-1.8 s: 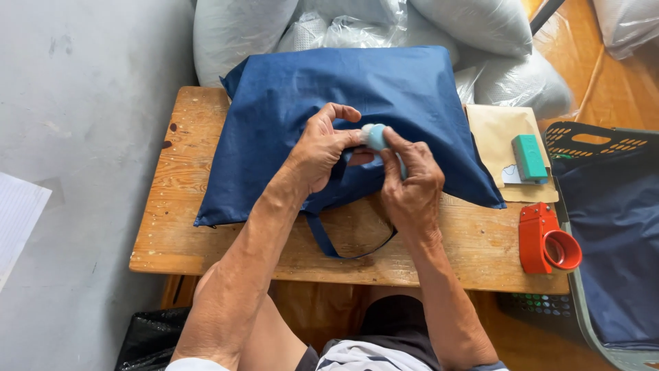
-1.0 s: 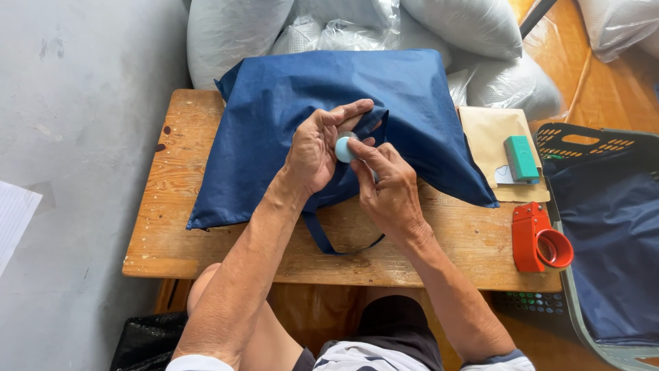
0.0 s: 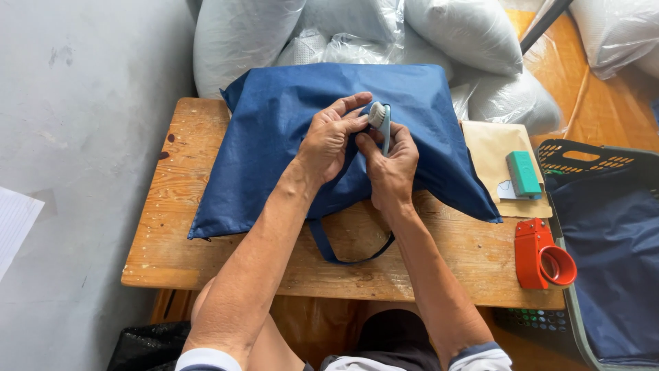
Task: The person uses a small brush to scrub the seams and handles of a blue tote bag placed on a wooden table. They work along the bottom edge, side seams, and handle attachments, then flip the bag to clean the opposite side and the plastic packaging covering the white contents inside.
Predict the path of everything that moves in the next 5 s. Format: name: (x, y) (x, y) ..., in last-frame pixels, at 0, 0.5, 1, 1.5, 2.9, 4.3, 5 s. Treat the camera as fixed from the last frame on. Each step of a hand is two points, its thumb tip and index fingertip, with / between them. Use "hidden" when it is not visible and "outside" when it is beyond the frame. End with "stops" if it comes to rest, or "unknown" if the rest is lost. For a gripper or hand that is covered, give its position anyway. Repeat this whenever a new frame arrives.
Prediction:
small light blue brush: (383, 124) (355, 121) (321, 149) (313, 180) (312, 208) (502, 218) (349, 298)
left hand: (368, 116)/(367, 94) (344, 108)/(342, 100) (339, 110)/(339, 103) (335, 103)/(332, 98) (332, 107)/(323, 107) (361, 187)/(344, 119) (300, 178)/(281, 141)
right hand: (359, 130)/(376, 121) (348, 125)/(370, 110) (328, 148)/(327, 146) (321, 183)/(318, 180) (317, 206)/(318, 209) (497, 222)/(509, 211) (346, 304)/(354, 307)

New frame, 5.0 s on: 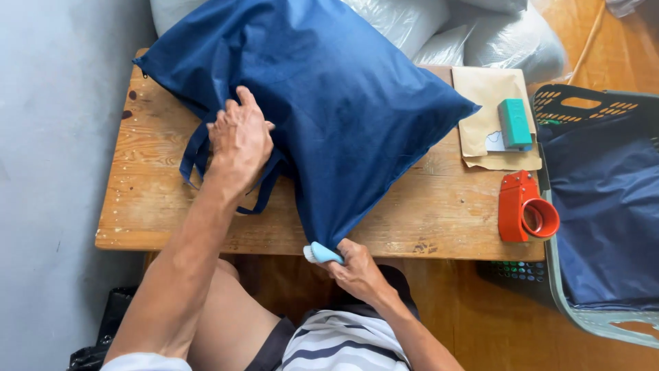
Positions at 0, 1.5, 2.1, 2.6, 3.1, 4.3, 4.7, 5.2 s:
blue tote bag with white pillow inside: (309, 82) (313, 105) (306, 97) (301, 86) (303, 96) stops
small light blue brush: (324, 255) (355, 223) (336, 200) (326, 183) (344, 202) (386, 190) (415, 175) (412, 180)
left hand: (270, 131)/(245, 88) (299, 236)/(304, 233) (297, 231)/(295, 233) (282, 220)/(276, 226) (295, 226)/(302, 220) (317, 205)/(334, 202) (337, 191)/(350, 188) (372, 175)/(384, 176)
right hand: (321, 259)/(329, 262) (346, 232)/(346, 218) (330, 210)/(340, 174) (314, 200)/(331, 170) (336, 212)/(336, 196) (380, 195)/(383, 180) (407, 180)/(411, 166) (411, 184)/(414, 169)

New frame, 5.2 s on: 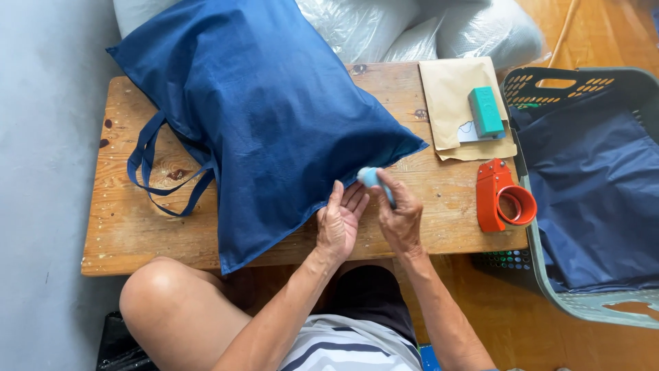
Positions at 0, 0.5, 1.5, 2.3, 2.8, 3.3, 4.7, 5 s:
blue tote bag with white pillow inside: (263, 111) (261, 112) (253, 109) (256, 108) (262, 105) (250, 105) (259, 113) (242, 96)
small light blue brush: (376, 182) (383, 178) (418, 151) (424, 154) (367, 201) (344, 171) (335, 225) (332, 185)
left hand: (339, 181)/(352, 180) (367, 166)/(374, 166) (394, 154)/(400, 149) (395, 157)/(406, 154) (250, 143)/(223, 145) (261, 160)/(243, 170) (325, 193)/(295, 143) (251, 191)/(226, 191)
right hand: (375, 186)/(378, 171) (378, 183)/(383, 167) (413, 155)/(420, 144) (429, 154)/(434, 145) (352, 202)/(365, 191) (349, 172)/(347, 134) (320, 203)/(318, 224) (312, 168)/(316, 183)

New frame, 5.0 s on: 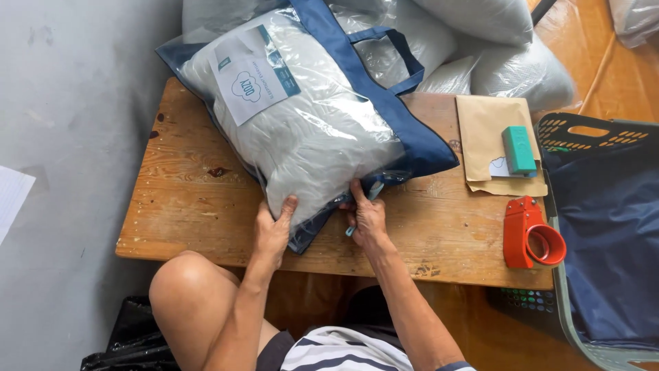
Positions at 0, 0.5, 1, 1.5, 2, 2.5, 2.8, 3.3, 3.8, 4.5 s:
blue tote bag with white pillow inside: (304, 108) (310, 119) (314, 127) (307, 126) (307, 128) (311, 126) (309, 125) (307, 128) stops
small light blue brush: (369, 201) (382, 239) (330, 245) (325, 252) (307, 259) (317, 251) (310, 256) (335, 239) (317, 253) (334, 244)
left hand: (297, 197)/(269, 194) (283, 232)/(292, 237) (291, 250)/(296, 259) (278, 250)/(287, 250) (280, 254)/(282, 250) (285, 252)/(293, 246) (294, 249)/(302, 242) (292, 249)/(303, 240) (286, 251)/(305, 249) (298, 239)/(319, 240)
right hand: (352, 182)/(353, 197) (378, 237)/(376, 239) (326, 256)/(322, 242) (326, 259)/(323, 242) (313, 266)/(310, 252) (317, 259)/(315, 243) (310, 262)/(308, 245) (328, 248)/(328, 233) (318, 258)/(316, 242) (333, 249)/(333, 234)

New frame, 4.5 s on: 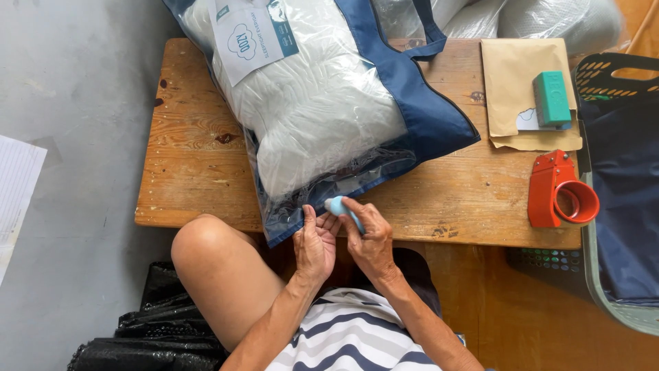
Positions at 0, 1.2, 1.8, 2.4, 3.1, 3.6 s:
small light blue brush: (344, 209) (369, 196) (352, 208) (391, 193) (410, 190) (428, 188)
left hand: (308, 205)/(329, 205) (317, 201)/(336, 200) (332, 196)/(348, 194) (332, 190)/(352, 184) (353, 184)/(369, 178) (384, 180)/(400, 175)
right hand: (343, 214)/(343, 199) (361, 203)/(363, 189) (351, 211)/(353, 196) (386, 195)/(388, 181) (406, 192)/(409, 178) (421, 191)/(426, 177)

